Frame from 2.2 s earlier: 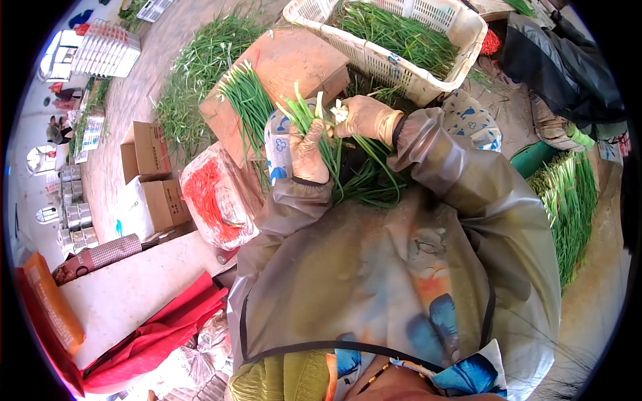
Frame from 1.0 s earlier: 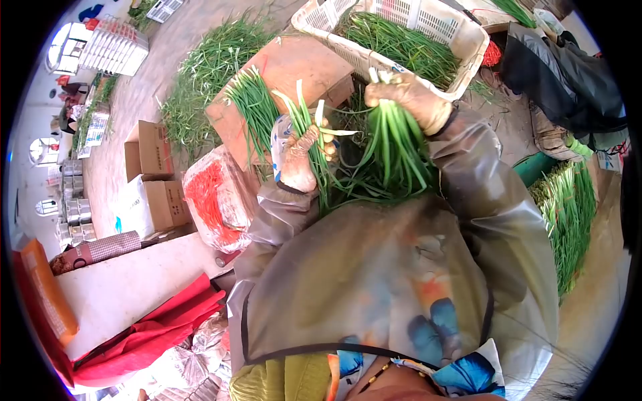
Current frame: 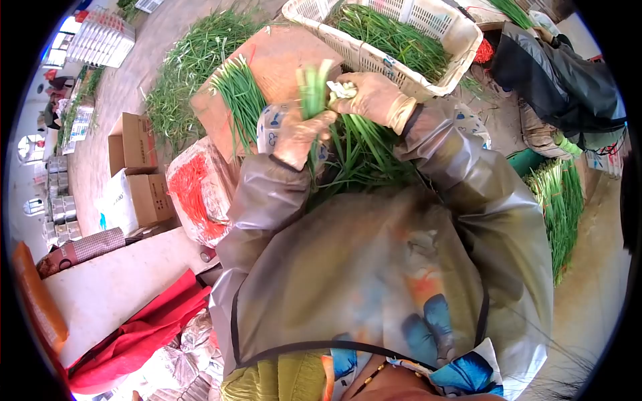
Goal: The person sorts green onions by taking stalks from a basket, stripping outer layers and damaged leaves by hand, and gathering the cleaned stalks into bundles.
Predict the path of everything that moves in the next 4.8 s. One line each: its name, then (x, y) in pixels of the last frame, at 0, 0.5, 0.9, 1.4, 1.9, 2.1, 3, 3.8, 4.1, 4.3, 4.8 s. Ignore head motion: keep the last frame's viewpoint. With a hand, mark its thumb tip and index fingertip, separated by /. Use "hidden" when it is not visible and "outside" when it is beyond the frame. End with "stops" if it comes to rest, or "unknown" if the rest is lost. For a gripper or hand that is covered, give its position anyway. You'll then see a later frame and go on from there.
bunch of cleaned green onions: (366, 130) (413, 89) (382, 121) (354, 126) (377, 108) (384, 110) (381, 120) (421, 109) (386, 134) (401, 110) (461, 30)
small handful of green onions: (313, 110) (318, 123) (323, 125) (319, 120) (301, 119) (301, 112) (337, 103) (329, 109) (355, 111) (359, 103) hidden
left hand: (334, 110)/(332, 102) (314, 113)/(320, 101) (319, 113)/(326, 107) (332, 120)/(331, 113) (317, 119)/(317, 113) (320, 111)/(320, 98) (359, 108)/(358, 102) (326, 107)/(345, 111) (356, 112)/(368, 126) (356, 117)/(365, 127) (335, 131)/(335, 114)
right hand: (333, 105)/(339, 87) (418, 41)/(411, 33) (362, 82)/(359, 79) (341, 96)/(348, 90) (367, 61)/(369, 56) (371, 61)/(375, 51) (368, 79)/(368, 68) (428, 61)/(423, 57) (365, 93)/(364, 94) (385, 62)/(383, 60) outside

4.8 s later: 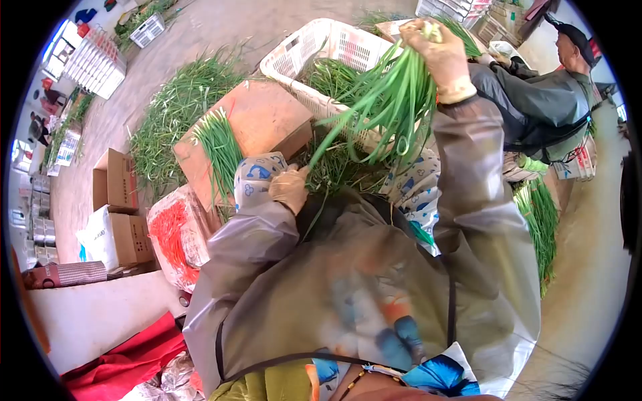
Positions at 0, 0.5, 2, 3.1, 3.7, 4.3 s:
bunch of cleaned green onions: (406, 85) (362, 104) (244, 161) (258, 189) (263, 192) (247, 185)
left hand: (304, 183)/(303, 168) (211, 198)/(244, 156) (302, 187)/(303, 182) (305, 201)/(306, 193) (314, 205)/(314, 200) (292, 191)/(294, 163)
right hand: (409, 33)/(408, 28) (330, 66)/(332, 53) (277, 118)/(267, 117) (274, 187)/(279, 176) (309, 163)/(311, 162) (306, 146)/(310, 144)

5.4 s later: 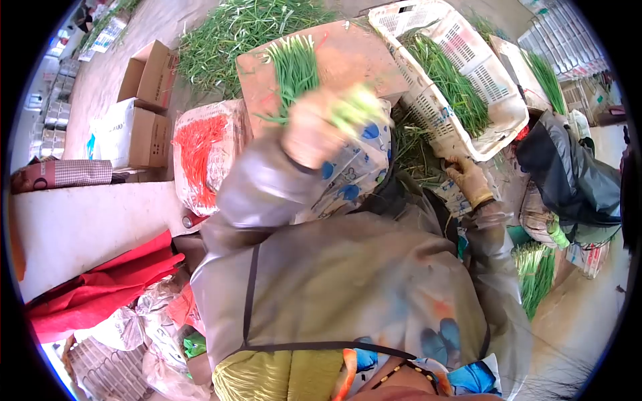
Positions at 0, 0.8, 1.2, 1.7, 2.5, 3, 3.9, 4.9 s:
bunch of cleaned green onions: (326, 120) (289, 142) (234, 116) (251, 111) (258, 77) (283, 59) (283, 69) (292, 65)
left hand: (366, 123)/(367, 120) (282, 105)/(290, 88) (197, 89)/(198, 72) (221, 70)/(221, 59) (261, 57)/(270, 49) (270, 78)/(261, 73) (267, 82)/(262, 83) (273, 97)/(266, 96)
right hand: (449, 171)/(450, 158) (353, 116)/(349, 95) (363, 105)/(356, 93) (280, 97)/(283, 90) (255, 133)/(260, 102) (286, 79)/(301, 68) (290, 79)/(305, 63) (300, 87)/(310, 59)

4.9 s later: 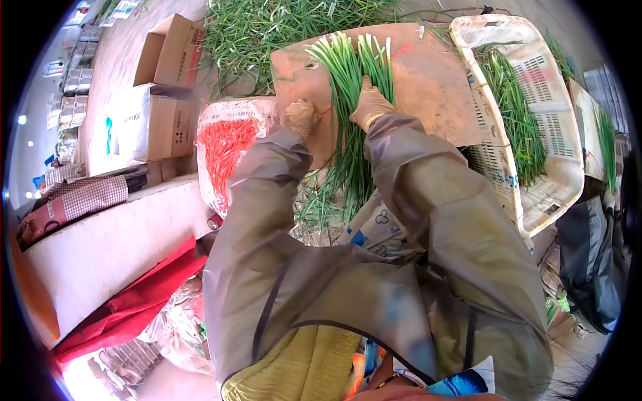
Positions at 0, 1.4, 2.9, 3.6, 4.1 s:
bunch of cleaned green onions: (351, 110) (333, 96) stops
single green onion stalk: hidden hidden (509, 179) (497, 176) (498, 198)
left hand: (317, 114)/(308, 110) (489, 131)/(494, 116) (503, 179)/(503, 173) (509, 180)/(507, 177) (497, 205)/(493, 197)
right hand: (353, 115)/(371, 76) (453, 204)/(454, 194) (516, 180)/(515, 174) (508, 187)/(511, 182) (520, 182)/(515, 179)

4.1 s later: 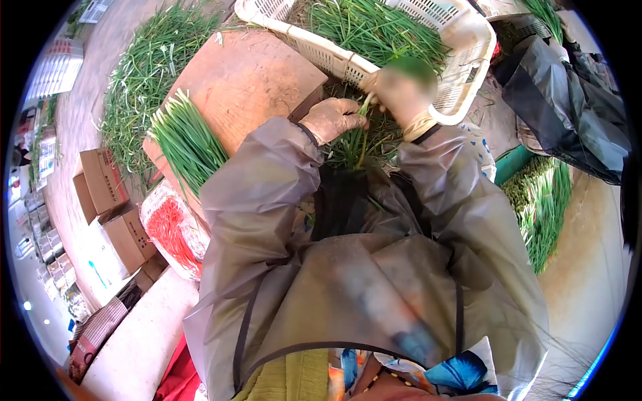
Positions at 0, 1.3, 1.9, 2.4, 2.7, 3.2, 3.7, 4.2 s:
single green onion stalk: (362, 115) (370, 107) (361, 93) (72, 229) (143, 184) hidden hidden hidden
left hand: (366, 123)/(364, 117) (366, 121)/(366, 124) (340, 94)/(344, 75) (68, 227)/(73, 210) (126, 165)/(134, 163) (195, 68)/(194, 64) (353, 87)/(356, 73) (356, 93)/(359, 79)
right hand: (368, 81)/(366, 82) (390, 103)/(387, 92) (370, 54)/(365, 60) (398, 83)/(391, 80) (418, 96)/(413, 95) (426, 79)/(429, 78) (399, 102)/(401, 100) (399, 107)/(399, 106)

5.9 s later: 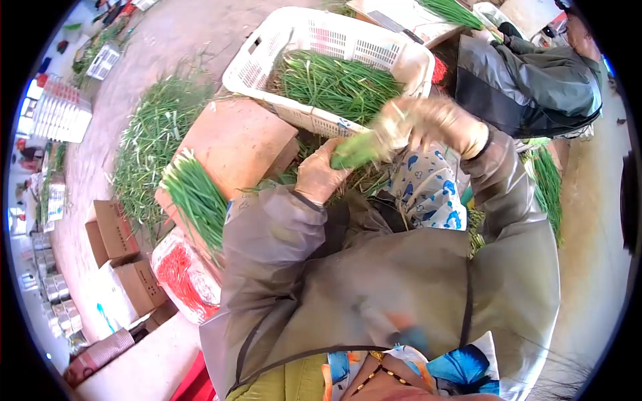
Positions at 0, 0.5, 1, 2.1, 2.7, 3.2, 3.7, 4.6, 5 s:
bunch of untrimmed green onions: (346, 155) (314, 219) (298, 238) (296, 246) (245, 250) (283, 251) (291, 244) (292, 243) (269, 253)
few peeled green onion stalks: hidden (338, 169) (393, 167) (360, 187) (375, 144) (323, 196) (333, 192) (317, 203) (322, 212)
left hand: (347, 164)/(344, 139) (315, 224)/(331, 207) (308, 243)/(313, 222) (305, 245)/(310, 234) (253, 236)/(256, 216) (278, 242)/(284, 215) (291, 246)/(303, 220) (295, 237)/(293, 225) (260, 238)/(261, 228)
right hand: (417, 109)/(392, 112) (341, 185)/(337, 175) (378, 150)/(365, 148) (360, 150)/(371, 124) (376, 110)/(361, 102) (306, 200)/(303, 193) (299, 179)/(299, 175) (301, 201)/(302, 181) (309, 202)/(309, 194)

